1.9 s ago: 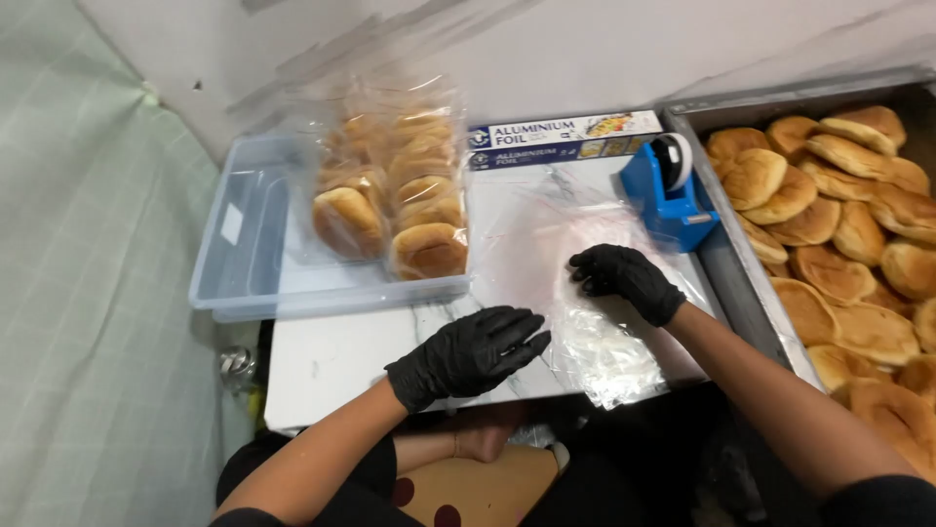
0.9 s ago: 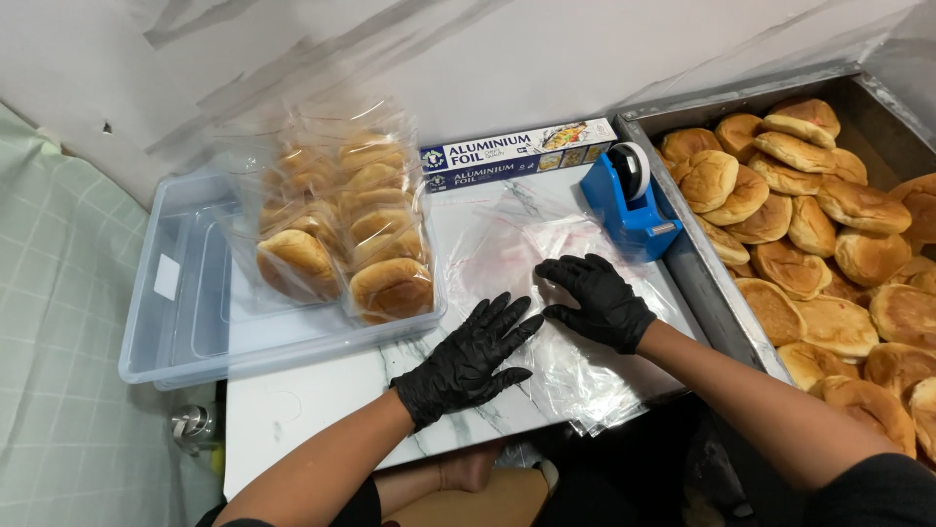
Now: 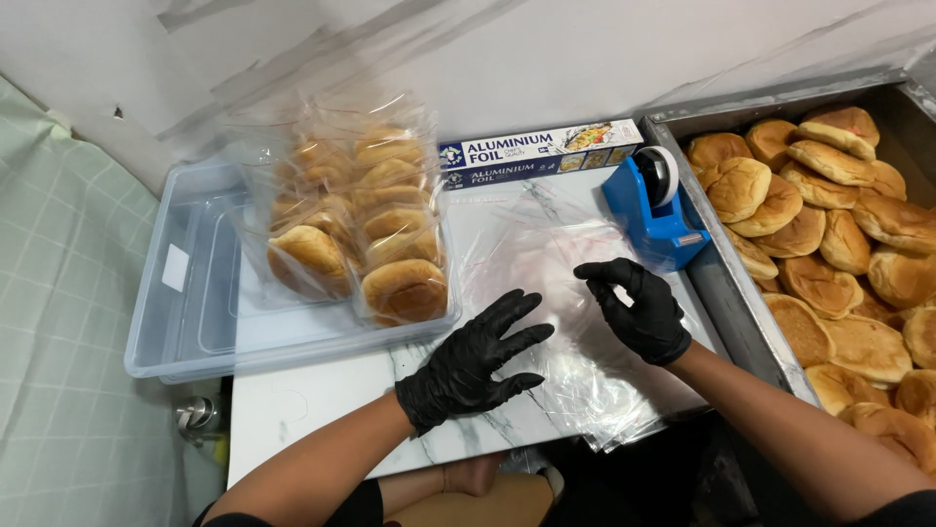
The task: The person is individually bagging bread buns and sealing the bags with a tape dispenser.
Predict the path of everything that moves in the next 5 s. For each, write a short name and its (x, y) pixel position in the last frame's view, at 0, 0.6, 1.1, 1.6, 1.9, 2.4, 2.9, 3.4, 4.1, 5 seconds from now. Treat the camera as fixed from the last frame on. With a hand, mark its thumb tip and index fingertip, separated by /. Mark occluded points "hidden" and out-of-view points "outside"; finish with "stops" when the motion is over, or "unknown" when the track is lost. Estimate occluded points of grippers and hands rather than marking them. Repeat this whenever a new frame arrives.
clear plastic bag: (582, 340) (581, 346) (575, 359) (571, 366) (570, 372) (586, 355) (584, 346) (569, 317) (577, 330) (589, 336)
left hand: (542, 378)/(553, 330) (531, 359)/(547, 322) (536, 362)/(538, 315) (521, 337)/(528, 315) (512, 338)/(521, 318) (517, 344)/(517, 322) (518, 344)/(518, 328) (525, 341)/(525, 347) (516, 335)/(514, 307) (511, 372)/(553, 364)
right hand: (584, 284)/(577, 270) (589, 293)/(572, 277) (575, 320)/(564, 305) (561, 340)/(553, 313) (544, 363)/(533, 315) (595, 291)/(588, 276) (611, 262)/(603, 258) (620, 246)/(600, 249) (594, 271)/(588, 267) (663, 285)/(559, 272)

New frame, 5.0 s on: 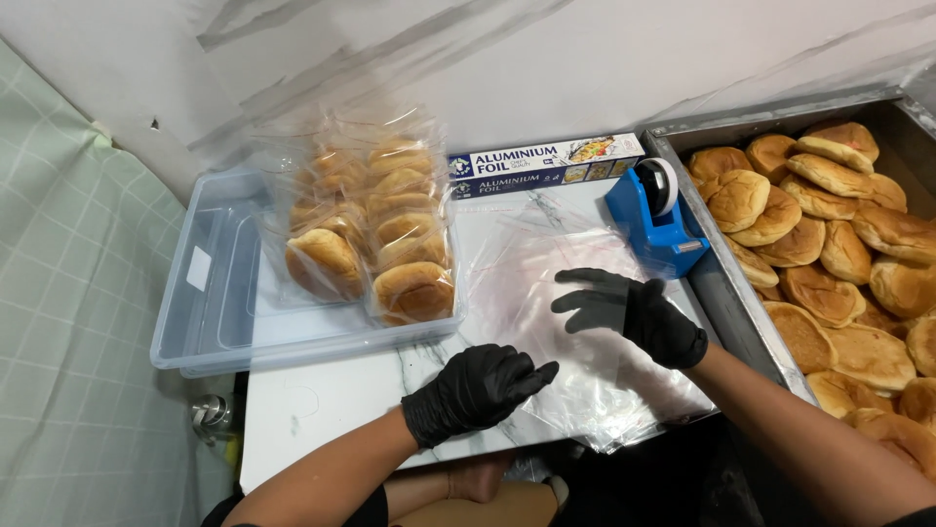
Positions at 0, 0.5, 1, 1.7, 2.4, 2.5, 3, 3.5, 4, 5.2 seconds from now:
clear plastic bag: (588, 337) (585, 338) (572, 343) (570, 355) (573, 360) (573, 360) (582, 366) (582, 373) (575, 376) (594, 360)
left hand: (513, 373)/(554, 365) (550, 427)/(565, 368) (532, 360)/(503, 285) (521, 343)/(511, 293) (518, 332)/(513, 315) (516, 333)/(512, 323) (534, 354)/(526, 331) (530, 355)/(527, 341) (520, 348)/(522, 358) (525, 355)/(524, 339)
right hand: (657, 286)/(560, 276) (587, 302)/(571, 284) (575, 333)/(560, 298) (568, 312)/(569, 306) (576, 303)/(576, 293) (576, 301)/(575, 294) (573, 299)/(571, 292) (577, 302)/(573, 301) (571, 314)/(569, 311) (599, 276)/(594, 268)

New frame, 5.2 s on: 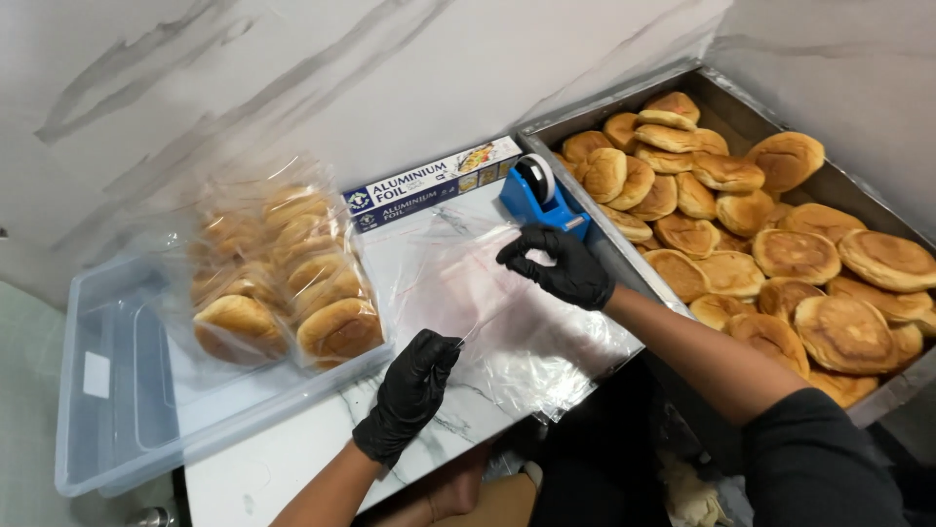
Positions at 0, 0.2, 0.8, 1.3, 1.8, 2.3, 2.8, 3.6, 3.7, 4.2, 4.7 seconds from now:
clear plastic bag: (519, 337) (522, 351) (533, 350) (521, 342) (506, 353) (503, 352) (514, 355) (522, 351) (521, 352) (510, 352) (501, 355)
round golden bread bun: (665, 139) (665, 139) (654, 133) (653, 135) (659, 152) (679, 125) (508, 237) (476, 279) (475, 282) (480, 296) (484, 329)
left hand: (461, 352)/(456, 337) (458, 355)/(456, 340) (453, 353)/(463, 342) (442, 349)/(450, 343) (423, 354)/(432, 348) (425, 349)/(433, 346) (441, 322)/(454, 342) (464, 335)/(472, 349) (468, 335)/(472, 343) (453, 329)/(458, 326) (444, 322)/(441, 317)
right hand: (501, 262)/(496, 256) (578, 161)/(579, 151) (649, 135)/(672, 119) (654, 139)/(665, 131) (657, 140)/(689, 140) (695, 124)/(713, 122) (507, 220)/(506, 186) (491, 261)/(474, 231) (493, 265)/(476, 237) (494, 279)/(478, 252) (479, 307)/(461, 296)

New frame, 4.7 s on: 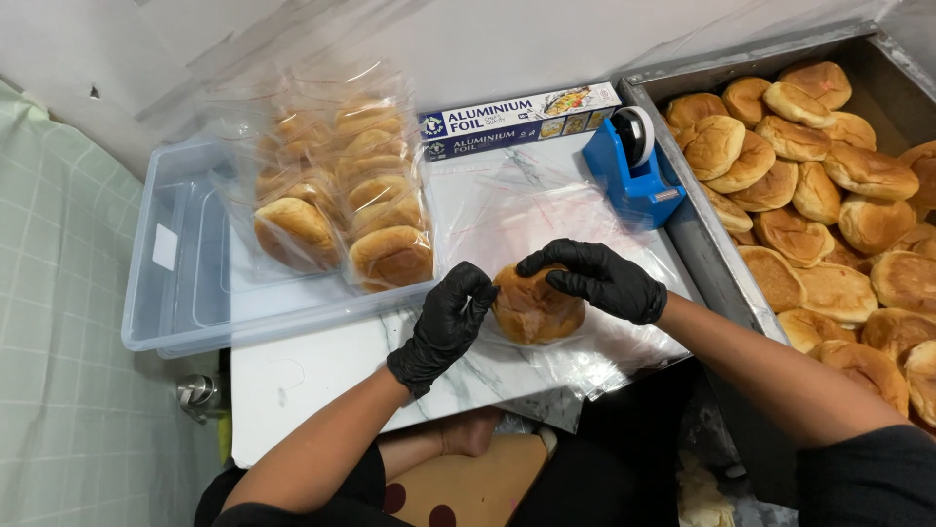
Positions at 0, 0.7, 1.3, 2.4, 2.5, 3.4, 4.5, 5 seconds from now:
clear plastic bag: (547, 334) (536, 336) (541, 353) (532, 262) (534, 266) (521, 258) (494, 280) (503, 268)
round golden bread bun: (537, 303) (523, 305) (547, 340) (537, 276) (538, 280) (519, 257) (487, 279) (496, 260)
left hand: (495, 285)/(493, 279) (486, 279)/(476, 266) (497, 277)/(498, 249) (504, 283)/(502, 248) (511, 283)/(508, 249) (526, 312)/(521, 300) (527, 345)/(534, 328) (520, 297)/(525, 284)
right hand: (537, 279)/(521, 262) (528, 317)/(528, 301) (544, 325)/(541, 309) (562, 225)/(544, 213) (562, 227)/(547, 215) (543, 255)/(540, 226) (517, 302)/(513, 268) (517, 288)/(521, 262)

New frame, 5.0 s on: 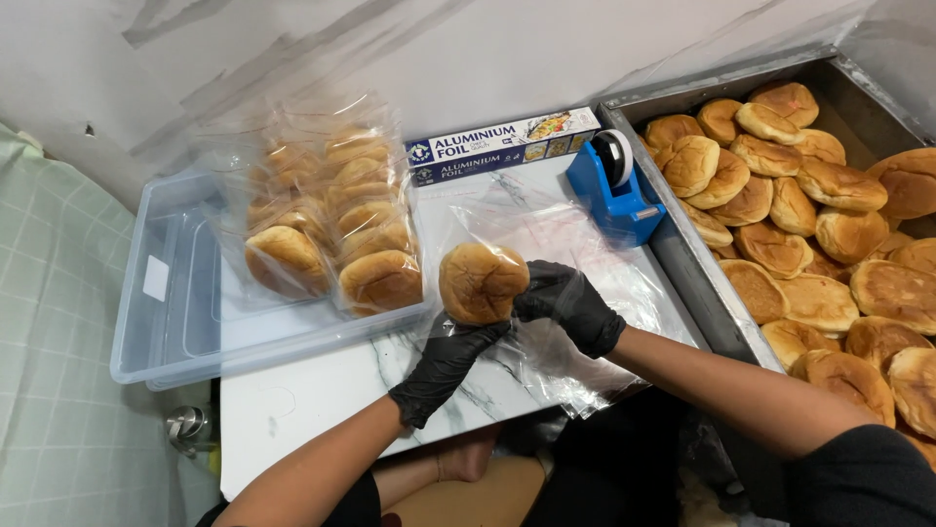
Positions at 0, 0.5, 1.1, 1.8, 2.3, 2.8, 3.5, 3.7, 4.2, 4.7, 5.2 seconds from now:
clear plastic bag: (490, 290) (486, 290) (478, 276) (482, 286) (526, 297) (527, 318) (509, 277) (509, 278) (495, 265) (504, 274) (513, 258)
round golden bread bun: (483, 283) (478, 286) (461, 275) (470, 280) (531, 310) (535, 341) (508, 300) (508, 302) (499, 287) (508, 293) (521, 272)
left hand: (507, 319)/(512, 305) (517, 342)/(517, 332) (518, 322)/(508, 324) (510, 335)/(518, 329) (495, 306)/(497, 271) (537, 369)/(531, 326) (506, 319)/(492, 287) (508, 321)/(492, 287) (502, 309)/(481, 272) (491, 293)/(477, 255) (494, 315)/(482, 291)
right hand: (505, 309)/(508, 283) (507, 300)/(513, 287) (574, 225)/(558, 232) (533, 272)/(521, 264) (559, 253)/(550, 246) (535, 285)/(524, 285) (575, 226)/(569, 227) (594, 211)/(579, 218) (530, 292)/(521, 254) (524, 282)/(517, 267) (532, 258)/(524, 246)

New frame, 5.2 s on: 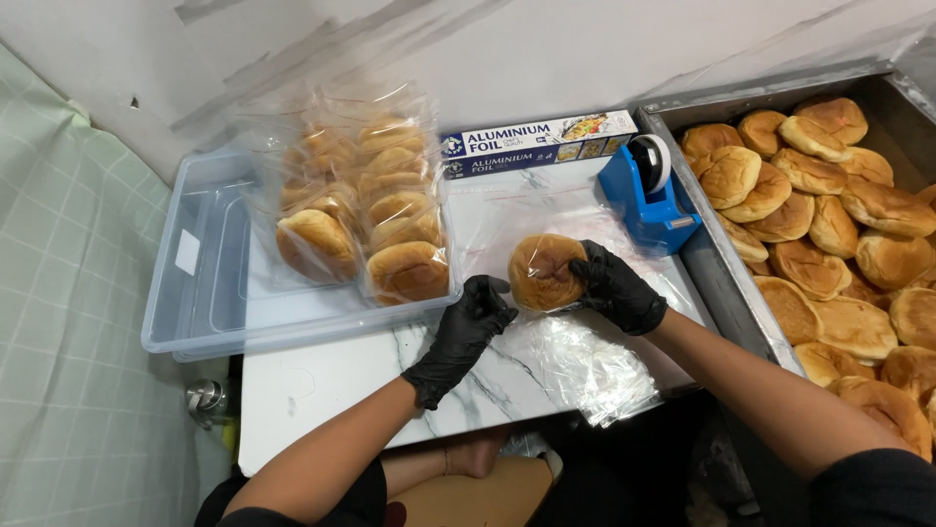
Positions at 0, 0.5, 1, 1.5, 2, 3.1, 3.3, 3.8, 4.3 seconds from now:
clear plastic bag: (541, 256) (527, 272) (527, 271) (531, 281) (534, 298) stops
round golden bread bun: (548, 271) (533, 289) (530, 287) (534, 300) (535, 317) (539, 318) (540, 320) (540, 318) (532, 317)
left hand: (515, 313)/(505, 287) (509, 293)/(507, 268) (489, 273)/(503, 265) (489, 286)/(505, 261) (499, 287)/(504, 264) (515, 280)/(520, 270) (514, 282)/(522, 271) (508, 287)/(518, 274) (508, 288)/(515, 263)
right hand: (561, 257)/(552, 245) (560, 279)/(554, 261) (564, 265)/(560, 253) (560, 253)/(545, 256) (555, 255)/(540, 260) (545, 259)/(532, 269) (560, 261)/(542, 278) (555, 250)/(535, 269) (568, 262)/(552, 277)

